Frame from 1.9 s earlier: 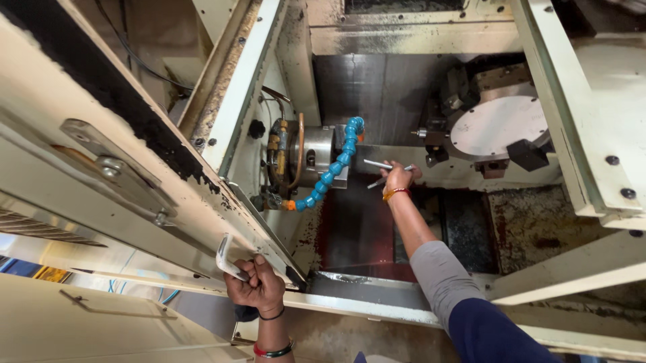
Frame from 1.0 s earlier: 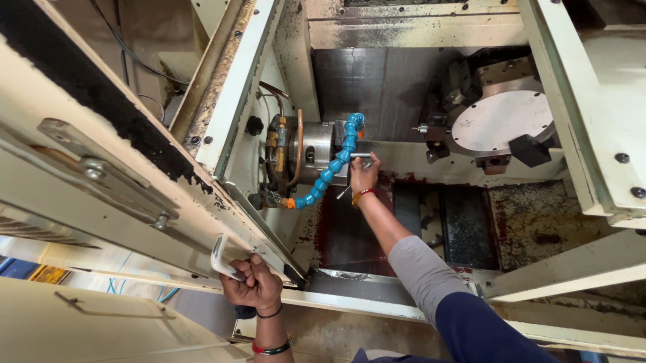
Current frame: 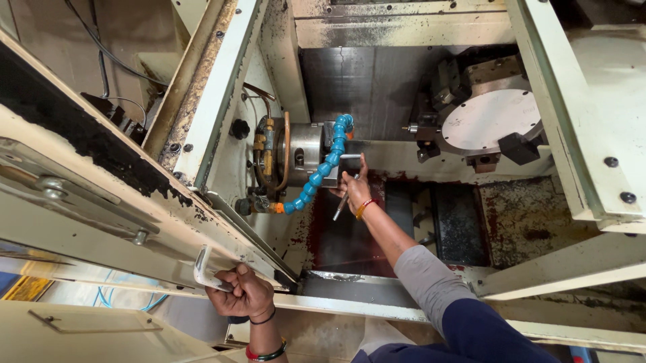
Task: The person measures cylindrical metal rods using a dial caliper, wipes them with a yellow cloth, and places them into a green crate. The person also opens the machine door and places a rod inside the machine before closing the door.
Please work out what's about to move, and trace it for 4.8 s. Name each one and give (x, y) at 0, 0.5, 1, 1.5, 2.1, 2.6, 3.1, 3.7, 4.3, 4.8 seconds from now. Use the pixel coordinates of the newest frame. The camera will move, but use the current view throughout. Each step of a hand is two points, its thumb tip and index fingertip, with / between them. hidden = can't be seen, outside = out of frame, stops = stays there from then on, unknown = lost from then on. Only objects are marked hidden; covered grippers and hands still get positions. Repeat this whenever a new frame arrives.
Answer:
cream sliding machine door: (101, 207) (99, 197) (171, 210) (220, 218) (258, 227) (260, 229) (406, 271) (517, 278) stops
steel rod: (341, 206) (344, 209) (371, 357) outside hidden hidden outside outside outside outside
left hand: (237, 268)/(233, 279) (240, 263)/(236, 272) (248, 248)/(244, 257) (268, 247)/(261, 249) (314, 259)/(305, 256) (385, 285)/(381, 304) (502, 315)/(489, 336) outside/(591, 357) outside outside
right hand: (344, 173)/(362, 155) (344, 175)/(363, 154) (298, 341)/(290, 338) outside outside outside/(397, 338) outside outside outside outside

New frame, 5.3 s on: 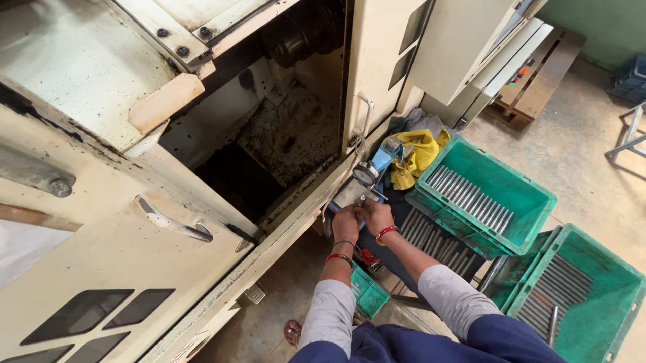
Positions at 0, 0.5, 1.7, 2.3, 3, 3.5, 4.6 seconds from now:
left hand: (359, 207)/(357, 206) (359, 198)/(358, 198) (358, 195)/(360, 192) (358, 192)/(360, 190) (351, 206)/(353, 204) (354, 202)/(353, 202) (356, 200)/(354, 201)
right hand: (359, 207)/(358, 200) (357, 198)/(359, 194) (355, 194)/(359, 192) (356, 192)/(360, 190) (348, 206)/(354, 205) (351, 204)/(355, 201) (354, 202)/(357, 196)

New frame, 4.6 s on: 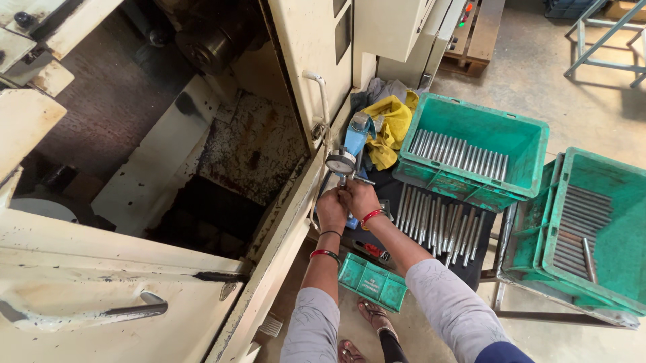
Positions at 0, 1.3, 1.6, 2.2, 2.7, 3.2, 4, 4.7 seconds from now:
right hand: (342, 191)/(342, 184) (350, 196)/(349, 178) stops

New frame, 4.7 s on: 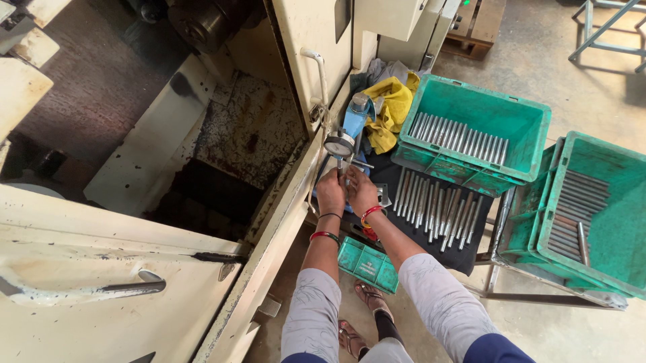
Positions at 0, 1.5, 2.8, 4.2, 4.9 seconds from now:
steel rod: (341, 174) (336, 319) (319, 291) (354, 267) (357, 264)
small metal snap gauge: (383, 195) (383, 195) (366, 233) (358, 270) (361, 271)
left hand: (343, 172)/(341, 170) (359, 316)/(354, 312) (348, 287)/(342, 294) (352, 286)/(340, 272) (357, 281)/(346, 271)
right hand: (350, 184)/(350, 162) (383, 223)/(384, 205) (359, 241)/(357, 223) (344, 235)/(349, 260) (342, 241)/(351, 266)

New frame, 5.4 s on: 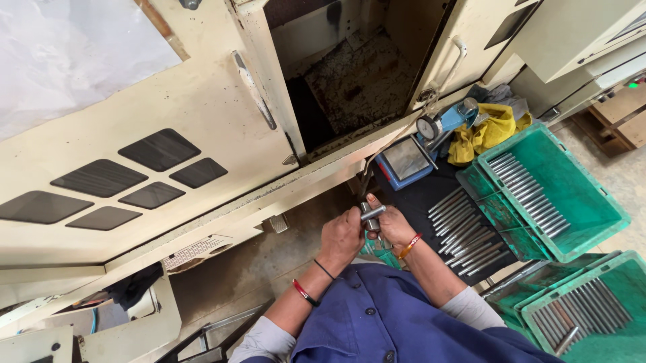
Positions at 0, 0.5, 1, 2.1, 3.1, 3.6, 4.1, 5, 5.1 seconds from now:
steel rod: (372, 214) (375, 218) (377, 227) (340, 211) (375, 207) (378, 212) (371, 227) (361, 224) (361, 227)
small metal snap gauge: (370, 223) (372, 226) (371, 223) (388, 207) (377, 225) (376, 226) (369, 233) (358, 228) (357, 231)
left hand: (360, 225)/(357, 215) (367, 233)/(364, 221) (390, 241)/(368, 235) (357, 224)/(352, 222) (363, 222)/(363, 207) (360, 226)/(364, 209) (360, 230)/(358, 226) (360, 230)/(361, 225) (359, 236)/(362, 228)
right hand: (372, 195)/(367, 221) (369, 197)/(364, 223) (363, 204)/(362, 229) (404, 190)/(398, 197) (380, 199)/(370, 216) (381, 201)/(370, 218) (372, 210)/(367, 225) (367, 213)/(359, 227) (365, 216)/(357, 228)

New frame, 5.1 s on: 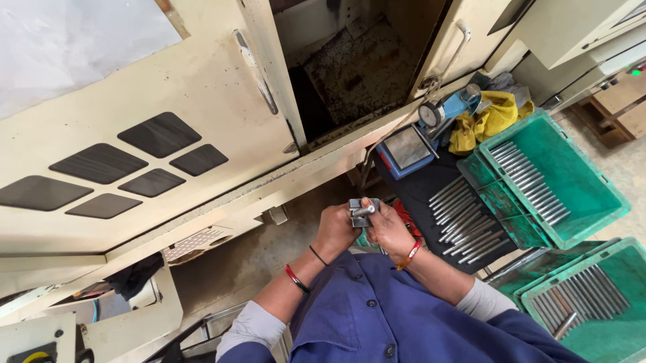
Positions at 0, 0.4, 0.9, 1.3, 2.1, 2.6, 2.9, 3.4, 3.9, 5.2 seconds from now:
steel rod: (363, 212) (380, 218) (373, 232) (368, 238) (343, 224) (343, 223) (342, 215) (381, 198) (404, 159) (411, 144)
small metal snap gauge: (360, 216) (372, 212) (364, 229) (366, 222) (411, 202) (433, 178) (426, 185) (426, 185) hidden hidden
left hand: (361, 221)/(364, 213) (372, 234)/(364, 221) (386, 246)/(361, 247) (373, 240)/(366, 246) (353, 224)/(344, 239) (352, 225)/(344, 239) (353, 220)/(345, 232) (371, 214)/(375, 202) (402, 160)/(400, 162) (407, 147)/(407, 146)
right hand: (368, 201)/(360, 214) (369, 189)/(369, 213) (357, 216)/(363, 229) (362, 210)/(363, 222) (417, 192)/(407, 201) (456, 166)/(438, 180) (478, 158)/(460, 173) (378, 204)/(375, 200) (402, 162)/(404, 160) (406, 147)/(409, 144)

